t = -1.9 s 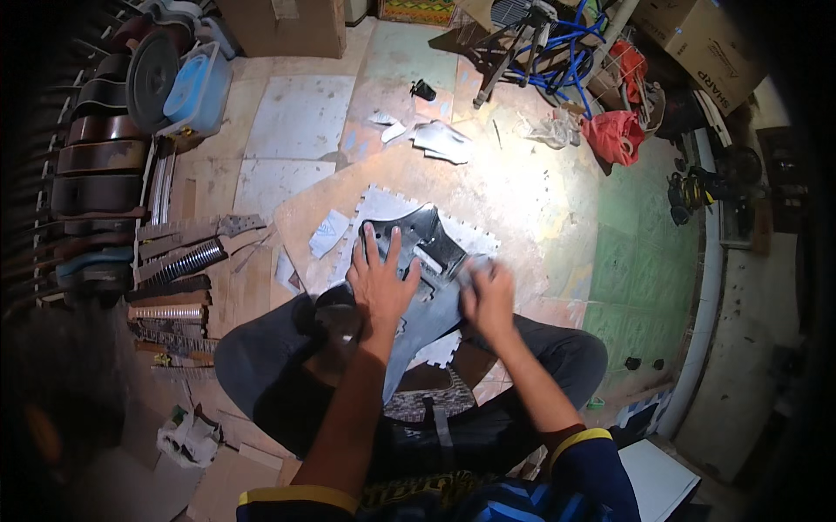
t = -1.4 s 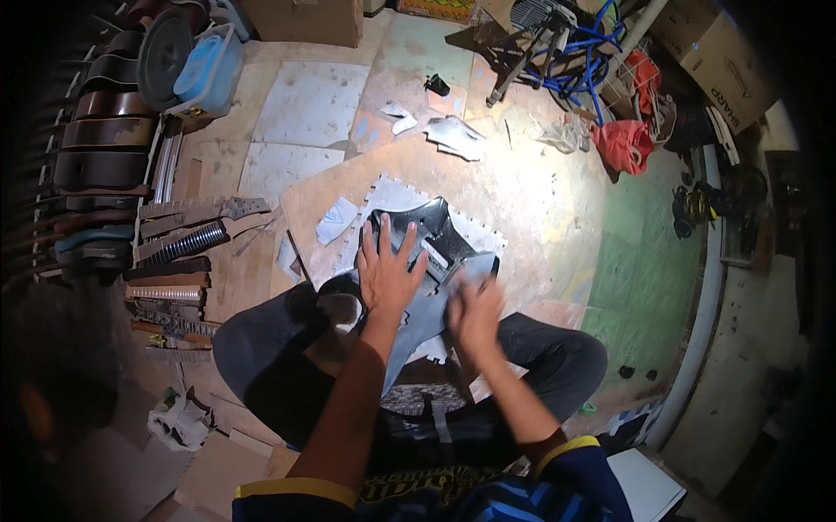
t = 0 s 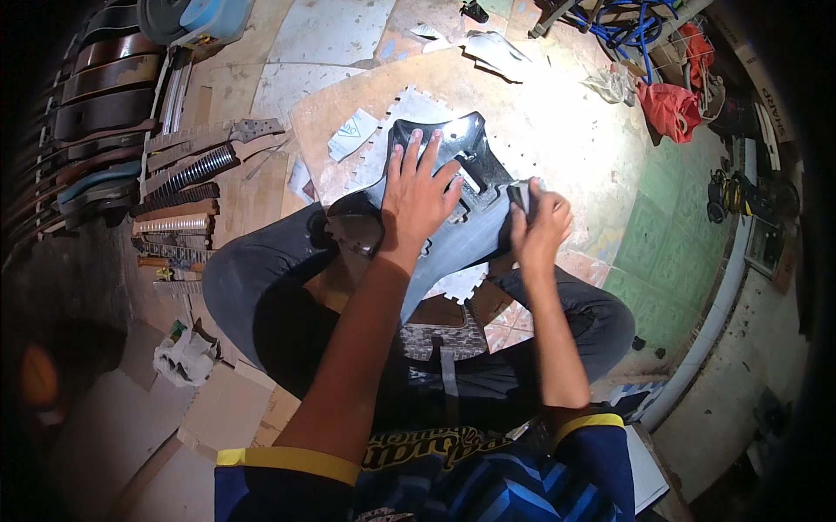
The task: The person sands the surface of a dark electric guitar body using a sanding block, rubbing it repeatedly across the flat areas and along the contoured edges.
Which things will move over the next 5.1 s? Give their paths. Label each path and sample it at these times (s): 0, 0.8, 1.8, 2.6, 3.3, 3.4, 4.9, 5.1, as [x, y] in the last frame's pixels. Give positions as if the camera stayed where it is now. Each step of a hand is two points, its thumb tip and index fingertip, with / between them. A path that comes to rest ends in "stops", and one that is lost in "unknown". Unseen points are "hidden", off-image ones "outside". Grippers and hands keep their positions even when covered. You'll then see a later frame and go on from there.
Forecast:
sanding block wrapped in sandpaper: [521, 198] [512, 202] [628, 225] [620, 238] [613, 227] [614, 226] [595, 218] [592, 215]
left hand: [456, 185]/[454, 168] [458, 187]/[456, 169] [473, 233]/[449, 166] [446, 293]/[449, 237] [455, 297]/[464, 242] [466, 290]/[476, 234] [441, 229]/[382, 175] [426, 210]/[379, 162]
right hand: [515, 214]/[528, 194] [509, 215]/[519, 191] [623, 223]/[642, 209] [615, 237]/[632, 226] [605, 228]/[625, 216] [604, 228]/[624, 215] [588, 219]/[606, 204] [586, 218]/[606, 203]

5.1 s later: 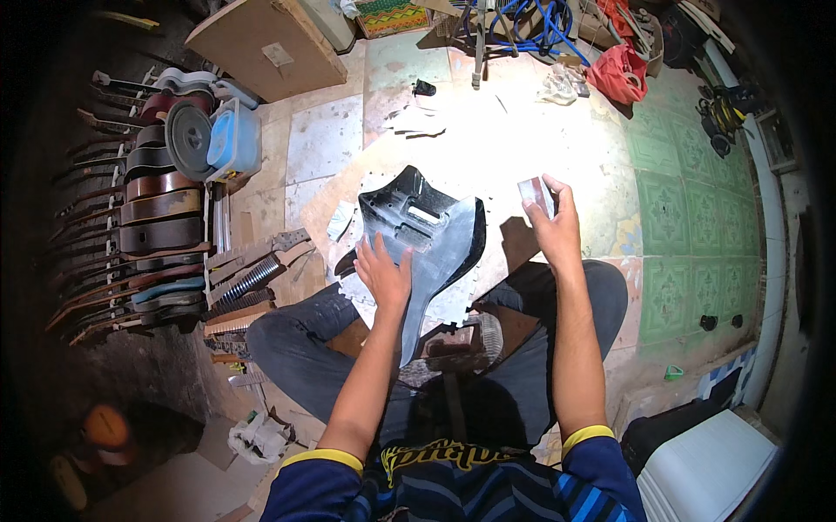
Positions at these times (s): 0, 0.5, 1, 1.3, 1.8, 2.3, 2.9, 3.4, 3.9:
dark electric guitar body: [414, 243] [418, 244] [420, 244] [424, 247] [421, 247] [427, 239] [430, 250] [435, 260] [417, 269]
sanding block wrapped in sandpaper: [537, 198] [535, 201] [499, 227] [459, 261] [459, 261] [501, 191] [495, 261] [481, 233] [467, 271]
left hand: [423, 258]/[369, 230] [417, 257]/[381, 226] [415, 255]/[376, 221] [423, 256]/[378, 218] [428, 258]/[384, 221] [427, 261]/[384, 221] [403, 250]/[384, 230] [429, 235]/[429, 215] [418, 240]/[393, 209]
right hand: [530, 203]/[546, 182] [532, 207]/[548, 186] [490, 239]/[501, 213] [455, 270]/[451, 247] [458, 279]/[449, 257] [497, 202]/[501, 179] [487, 268]/[500, 242] [478, 242]/[489, 214] [468, 280]/[472, 251]

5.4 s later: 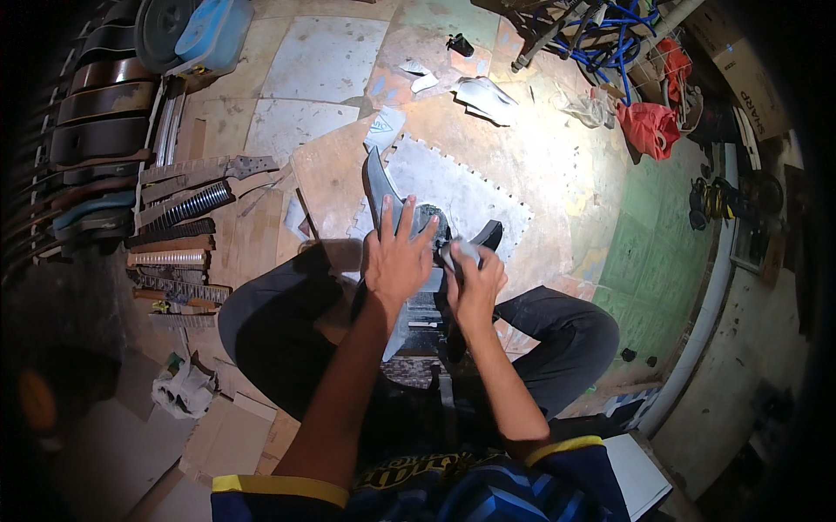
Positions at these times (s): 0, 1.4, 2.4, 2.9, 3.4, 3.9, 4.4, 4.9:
sanding block wrapped in sandpaper: [461, 254] [462, 247] [467, 237] [461, 291] [465, 233] [463, 293] [465, 238] [464, 291]
right hand: [451, 281]/[454, 257] [453, 274]/[453, 247] [457, 269]/[457, 242] [455, 298]/[453, 274] [455, 265]/[455, 240] [458, 300]/[456, 277] [455, 266]/[456, 242] [457, 296]/[455, 276]

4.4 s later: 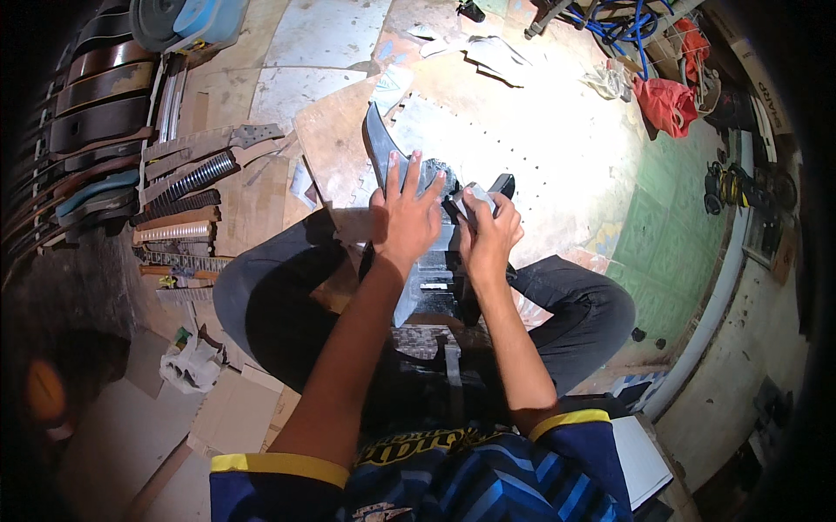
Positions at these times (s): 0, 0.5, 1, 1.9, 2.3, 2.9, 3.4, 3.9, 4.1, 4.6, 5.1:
dark electric guitar body: [428, 243] [430, 245] [432, 243] [435, 234] [436, 230] [425, 226] [419, 232] [417, 227] [416, 226] stops
sanding block wrapped in sandpaper: [475, 201] [474, 257] [475, 196] [513, 268] [514, 248] [477, 270] [474, 265] [481, 247] [480, 235] [477, 262] [481, 217]
left hand: [434, 205]/[443, 177] [433, 205]/[442, 179] [436, 203]/[445, 175] [463, 213]/[434, 162] [420, 197]/[376, 174] [457, 205]/[457, 162] [459, 198]/[451, 170] [454, 193]/[446, 167] [454, 192]/[447, 165] unknown
right hand: [465, 231]/[466, 205] [466, 262]/[465, 240] [468, 226]/[468, 198] [505, 271]/[527, 251] [506, 254]/[526, 233] [469, 284]/[483, 258] [465, 274]/[469, 250] [470, 266]/[475, 242] [471, 250]/[476, 224] [469, 268]/[472, 243] [471, 246]/[474, 218]

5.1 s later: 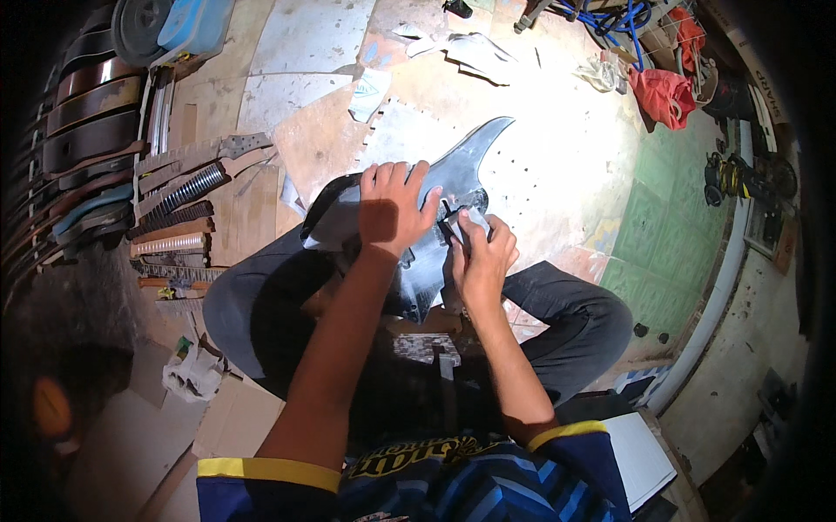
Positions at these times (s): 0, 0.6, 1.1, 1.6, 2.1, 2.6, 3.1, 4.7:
sanding block wrapped in sandpaper: [469, 224] [468, 236] [472, 263] [469, 228] [464, 270] [468, 225] [461, 270] [471, 247]
right hand: [459, 254]/[461, 226] [457, 252]/[461, 223] [460, 273]/[464, 246] [459, 250]/[462, 222] [456, 278]/[459, 253] [457, 253]/[458, 226] [454, 276]/[452, 253] [462, 259]/[460, 239]

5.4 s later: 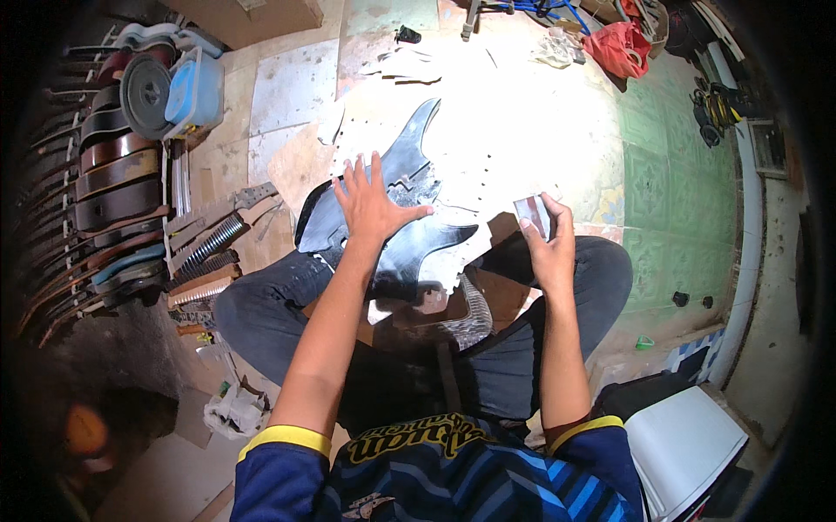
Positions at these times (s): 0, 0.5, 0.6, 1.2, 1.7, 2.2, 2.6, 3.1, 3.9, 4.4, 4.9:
sanding block wrapped in sandpaper: [533, 217] [520, 205] [517, 204] [502, 203] [501, 202] [502, 202] [487, 242] [450, 274] stops
left hand: [429, 212]/[369, 155] [415, 204]/[364, 155] [418, 212]/[367, 157] [438, 236]/[378, 176] [449, 261]/[427, 212] [456, 273]/[435, 226] [446, 239]/[442, 218] [440, 272]/[431, 262] [435, 269]/[435, 253] [430, 266]/[428, 249] [439, 270]/[434, 256]
right hand: [520, 223]/[536, 199] [511, 208]/[528, 190] [507, 208]/[525, 190] [492, 208]/[511, 187] [490, 206]/[509, 185] [493, 204]/[509, 184] [507, 228]/[482, 212] [468, 253]/[450, 243] [487, 240]/[451, 248] [460, 252]/[445, 246] [467, 247]/[441, 247]

